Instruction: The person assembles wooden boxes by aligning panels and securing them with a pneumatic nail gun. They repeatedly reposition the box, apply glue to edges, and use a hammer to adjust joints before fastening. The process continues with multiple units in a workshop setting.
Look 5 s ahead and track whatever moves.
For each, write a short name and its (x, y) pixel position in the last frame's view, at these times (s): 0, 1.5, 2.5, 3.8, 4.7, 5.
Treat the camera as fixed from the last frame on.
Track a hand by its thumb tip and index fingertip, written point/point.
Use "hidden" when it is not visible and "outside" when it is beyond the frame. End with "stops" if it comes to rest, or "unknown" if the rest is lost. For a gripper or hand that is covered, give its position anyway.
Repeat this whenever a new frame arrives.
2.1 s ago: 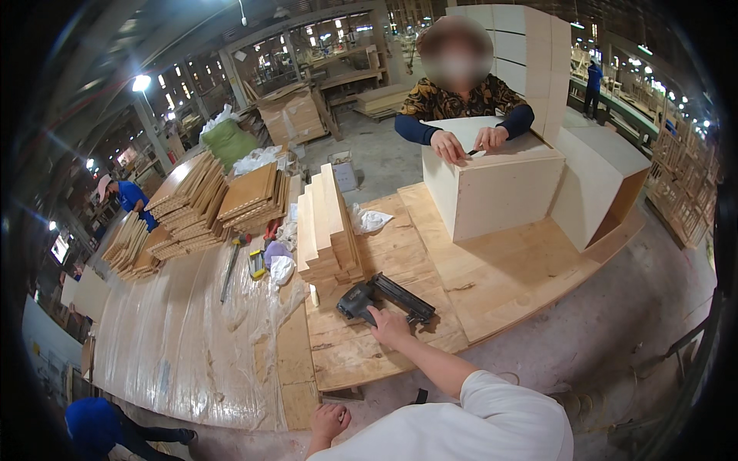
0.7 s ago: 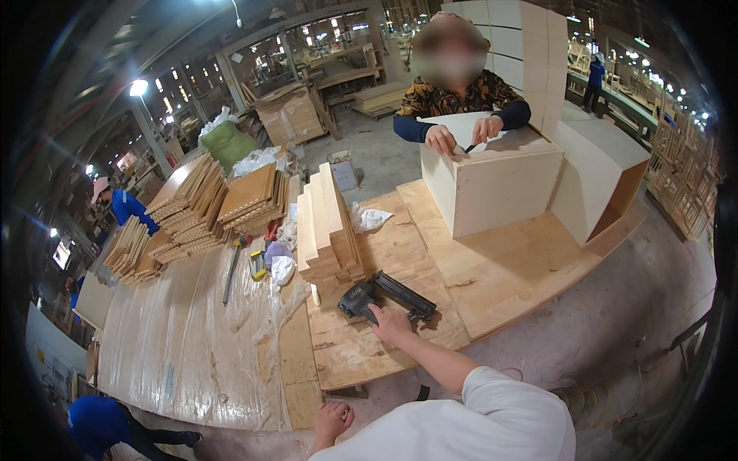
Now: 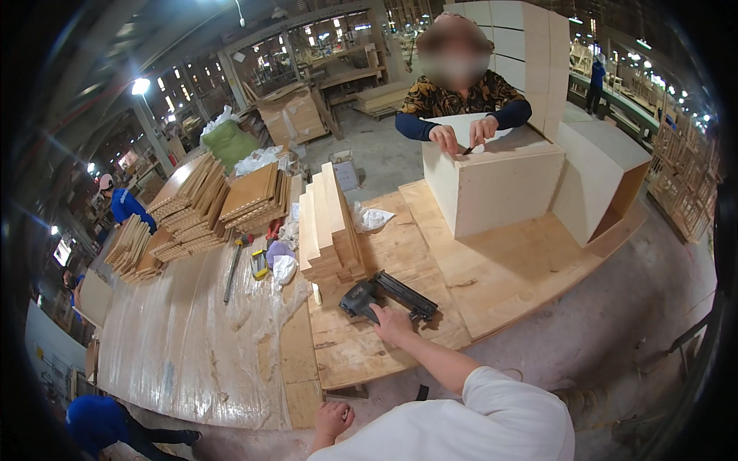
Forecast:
left hand: (351, 409)/(347, 412) (351, 411)/(346, 413) (342, 430)/(341, 432) (340, 421)/(307, 415) (331, 421)/(307, 413) (333, 422)/(305, 412)

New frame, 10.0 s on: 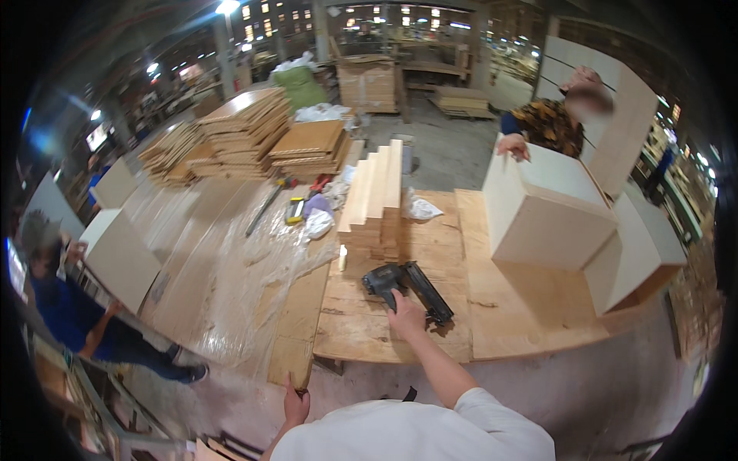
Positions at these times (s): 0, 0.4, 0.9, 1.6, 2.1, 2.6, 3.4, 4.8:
black pneumatic nail gun: (405, 288) (403, 291) (403, 288) (407, 288) (405, 290) (403, 289) (405, 290) (324, 251)
pale wooden drawer box: (119, 256) (119, 256) (119, 256) (119, 256) (119, 256) (119, 256) (122, 255) (125, 318)
left hand: (306, 391)/(284, 370) (307, 391)/(285, 370) (305, 390)/(283, 369) (305, 390)/(284, 369) (309, 392)/(288, 370) (293, 390)/(279, 375) (221, 285)/(216, 286) (235, 373)/(229, 359)
right hand: (390, 310)/(395, 289) (391, 310)/(395, 289) (388, 311)/(394, 290) (390, 310)/(396, 289) (394, 309)/(399, 287) (395, 308)/(398, 287) (397, 308)/(406, 287) (323, 265)/(332, 233)

